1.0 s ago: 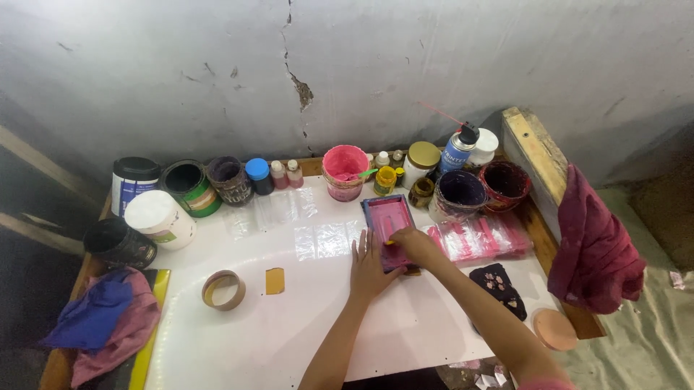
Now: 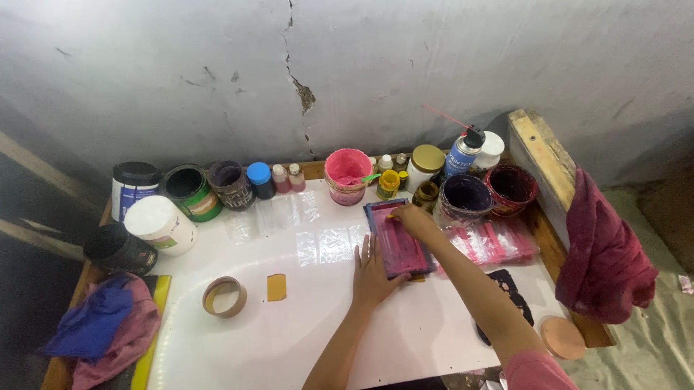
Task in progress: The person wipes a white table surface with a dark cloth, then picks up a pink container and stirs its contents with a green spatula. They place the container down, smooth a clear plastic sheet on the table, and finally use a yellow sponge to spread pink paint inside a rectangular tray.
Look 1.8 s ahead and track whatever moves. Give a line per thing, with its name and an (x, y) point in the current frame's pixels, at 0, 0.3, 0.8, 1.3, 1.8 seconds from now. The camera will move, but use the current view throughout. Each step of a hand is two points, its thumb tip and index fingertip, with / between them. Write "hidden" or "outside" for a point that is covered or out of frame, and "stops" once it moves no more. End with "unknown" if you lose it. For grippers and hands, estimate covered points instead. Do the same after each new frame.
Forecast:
small yellow sponge squeegee: (390, 218) (396, 234) (402, 253) (386, 218) (394, 255)
right hand: (394, 216)/(391, 216) (400, 233)/(395, 233) (411, 253)/(404, 252) (389, 219)/(383, 218) (409, 273)/(395, 256)

